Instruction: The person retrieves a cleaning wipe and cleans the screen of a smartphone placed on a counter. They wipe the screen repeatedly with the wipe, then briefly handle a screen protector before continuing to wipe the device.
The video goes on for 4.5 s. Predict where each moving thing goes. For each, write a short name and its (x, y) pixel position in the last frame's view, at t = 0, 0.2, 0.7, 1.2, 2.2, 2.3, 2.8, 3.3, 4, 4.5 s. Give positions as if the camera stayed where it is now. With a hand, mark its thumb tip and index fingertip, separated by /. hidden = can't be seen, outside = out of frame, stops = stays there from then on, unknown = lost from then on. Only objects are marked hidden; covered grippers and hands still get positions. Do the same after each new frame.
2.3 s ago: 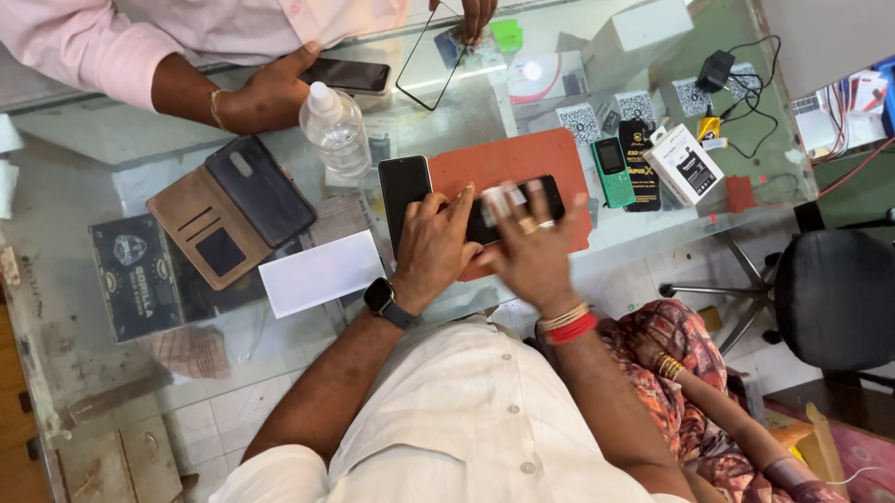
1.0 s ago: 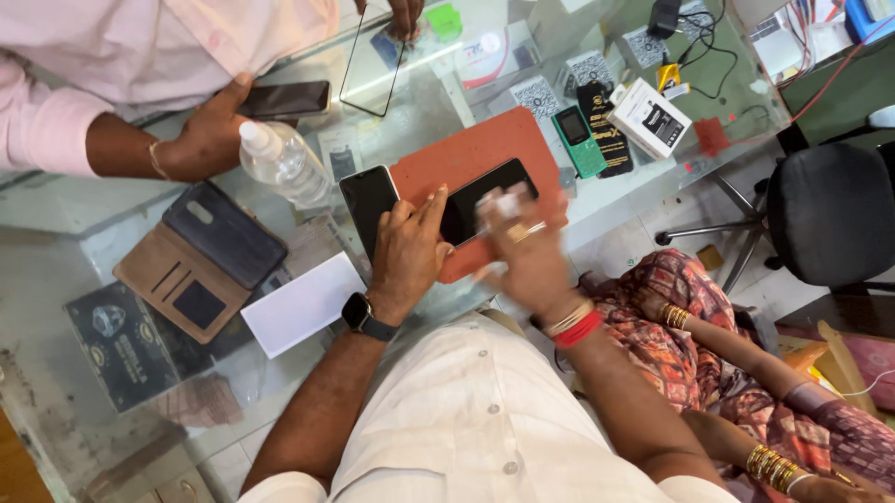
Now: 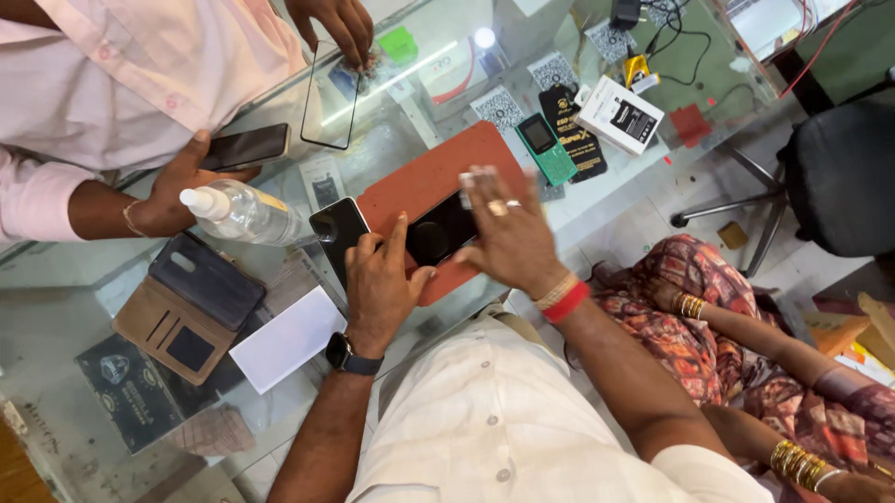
small white cleaning wipe: (474, 183) (442, 243) (412, 225) (411, 237) (417, 255) (418, 255) (404, 236) (405, 235) (435, 261) (461, 248)
left hand: (433, 275)/(404, 214) (433, 274)/(403, 214) (408, 284)/(365, 228) (411, 263)/(384, 218) (385, 265)/(372, 240) (384, 262)/(372, 236) (389, 246)/(375, 221) (395, 232)/(375, 204) (419, 247)/(390, 205) (434, 253)/(392, 208)
right hand: (445, 280)/(464, 197) (442, 302)/(440, 227) (416, 308)/(413, 230) (421, 307)/(410, 234) (448, 307)/(404, 243) (449, 306)/(405, 243) (437, 296)/(401, 229) (435, 292)/(397, 229) (482, 302)/(426, 262) (507, 282)/(451, 246)

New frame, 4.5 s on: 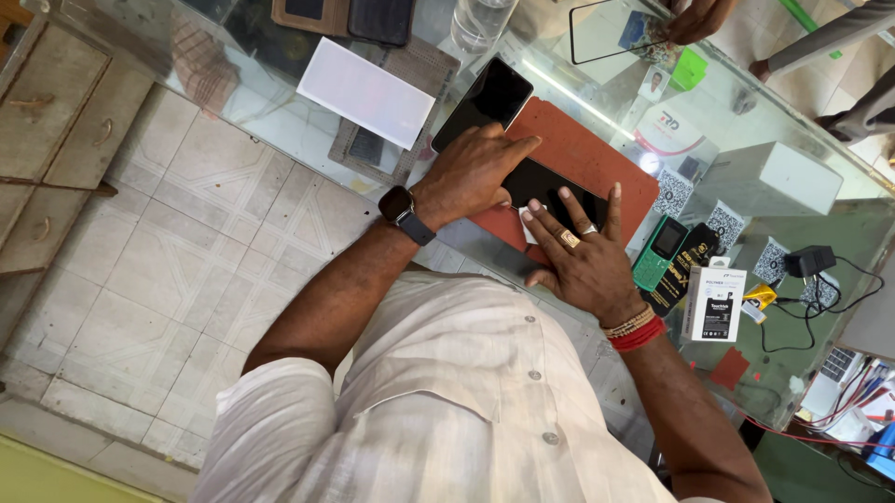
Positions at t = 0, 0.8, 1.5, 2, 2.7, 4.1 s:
small white cleaning wipe: (530, 222) (581, 253) (636, 280) (602, 262) (599, 273) hidden
left hand: (504, 200)/(535, 137) (497, 201)/(533, 142) (554, 235)/(585, 198) (565, 236)/(613, 205) (586, 247)/(610, 214) (596, 249)/(597, 226)
right hand: (519, 281)/(526, 212) (564, 307)/(578, 244) (614, 287)/(646, 269) (596, 260)/(608, 249) (590, 259)/(594, 240) (603, 261)/(609, 247)

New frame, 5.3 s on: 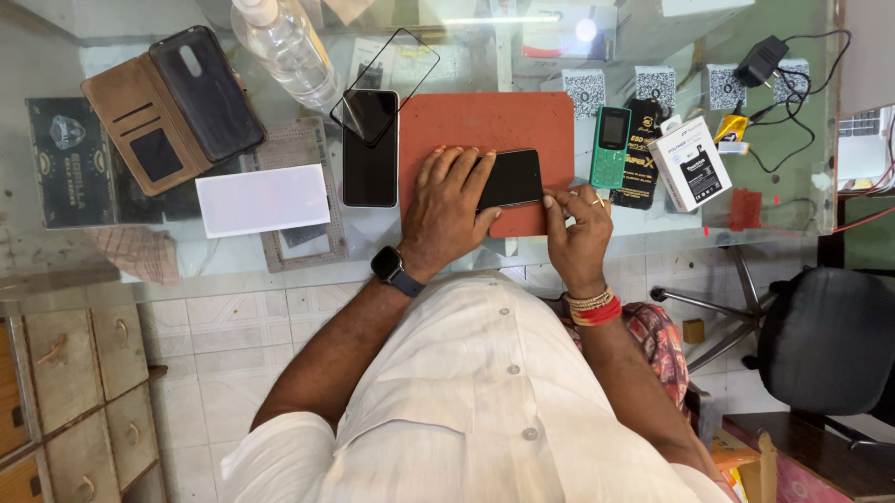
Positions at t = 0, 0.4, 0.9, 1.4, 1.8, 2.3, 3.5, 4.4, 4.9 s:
small white cleaning wipe: hidden hidden hidden hidden hidden hidden (542, 224) (491, 209) (453, 224)
left hand: (499, 213)/(491, 153) (497, 213)/(490, 153) (497, 213)/(489, 152) (497, 214)/(489, 152) (496, 214)/(488, 152) (496, 212)/(502, 158) (528, 230)/(530, 210) (474, 206)/(479, 203) (440, 214)/(448, 199)
right hand: (546, 199)/(546, 192) (542, 202)/(544, 195) (540, 203)/(545, 195) (538, 205)/(545, 196) (540, 200)/(548, 201) (588, 208)/(586, 221) (549, 224)/(544, 187) (511, 199)/(495, 182) (456, 226)/(449, 198)

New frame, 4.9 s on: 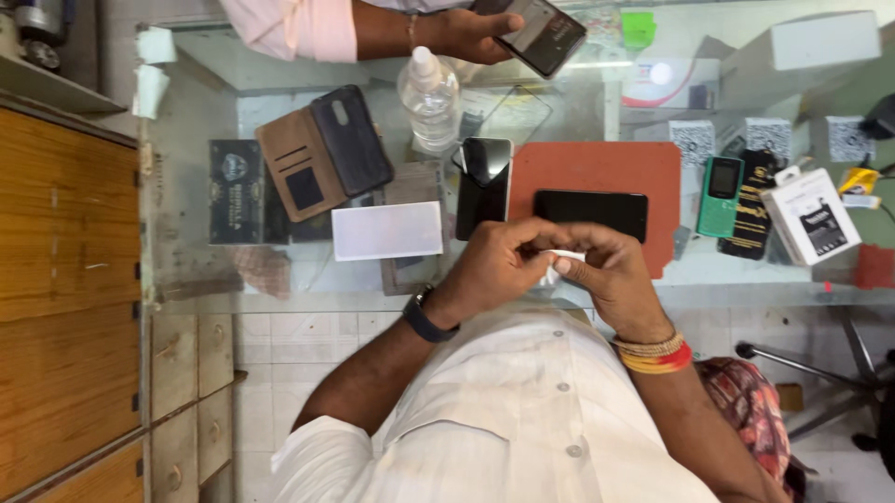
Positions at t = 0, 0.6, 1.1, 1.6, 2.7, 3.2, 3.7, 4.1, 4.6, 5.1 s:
small white cleaning wipe: (561, 263) (624, 202) (526, 90) (456, 53) (482, 51) (584, 234) (551, 230) (564, 217) (552, 202) (631, 232)
left hand: (551, 252)/(560, 239) (359, 204)/(366, 200) (448, 150)/(409, 114) (487, 110)/(437, 40) (486, 109)/(442, 50) (432, 208)/(417, 199) (519, 241)/(523, 205) (512, 226)/(522, 178) (525, 200)/(552, 152) (532, 231)/(557, 164)
right hand: (561, 264)/(555, 237) (628, 202)/(626, 195) (532, 80)/(528, 73) (459, 43)/(475, 66) (493, 50)/(493, 60) (569, 255)/(586, 225) (521, 275)/(549, 211) (520, 270)/(546, 200) (511, 261)/(542, 190) (576, 275)/(626, 217)

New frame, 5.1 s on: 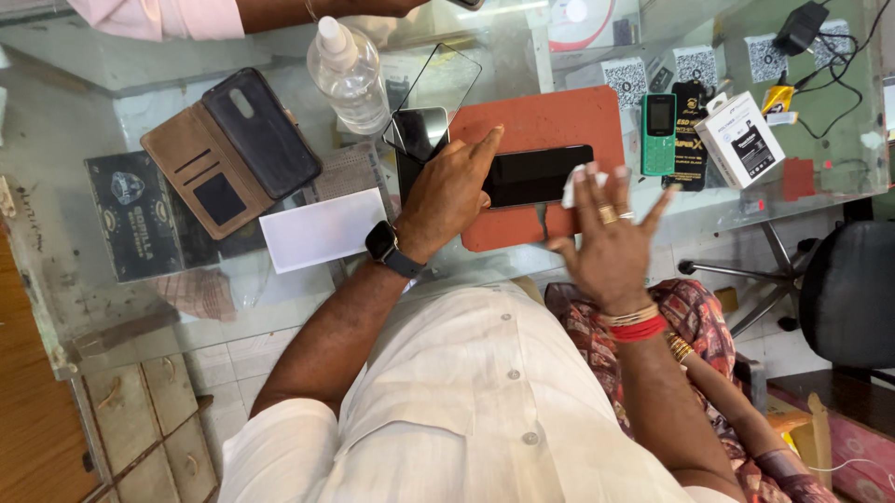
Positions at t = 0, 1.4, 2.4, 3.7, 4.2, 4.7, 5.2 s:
small white cleaning wipe: (580, 186) (499, 177) (582, 161) (578, 158) (531, 165) (501, 167) (548, 163)
left hand: (482, 200)/(495, 126) (470, 198)/(488, 123) (488, 210)/(494, 134) (478, 200)/(497, 119) (484, 192)/(499, 122) (471, 154)/(482, 133) (487, 152)/(509, 116)
right hand: (533, 239)/(572, 171) (469, 239)/(492, 165) (516, 199)/(562, 134) (530, 199)/(561, 138) (499, 210)/(539, 152) (484, 211)/(521, 148) (500, 205)/(543, 145)

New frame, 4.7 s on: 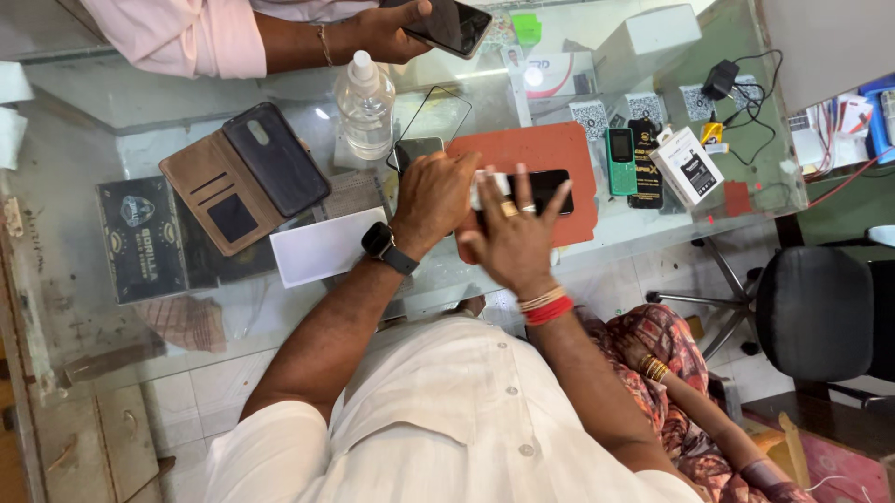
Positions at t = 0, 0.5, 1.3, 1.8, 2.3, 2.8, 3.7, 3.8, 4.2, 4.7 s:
small white cleaning wipe: (489, 190) (530, 186) (547, 203) (546, 202) (504, 194) (489, 195) (563, 208) (563, 208) (506, 218) (555, 203)
left hand: (463, 178)/(472, 160) (477, 178)/(495, 146) (536, 169)/(524, 143) (492, 174)/(478, 170) (467, 167)/(463, 156) (477, 177)/(482, 160) (478, 230)/(490, 164) (478, 230)/(489, 165) (476, 229)/(484, 164) (475, 231)/(476, 169)
right hand: (475, 230)/(506, 173) (490, 224)/(524, 171) (511, 237)/(542, 190) (513, 237)/(544, 188) (471, 235)/(496, 176) (459, 244)/(477, 185) (533, 242)/(567, 196) (530, 241)/(567, 196) (480, 265)/(512, 206) (497, 250)/(530, 198)

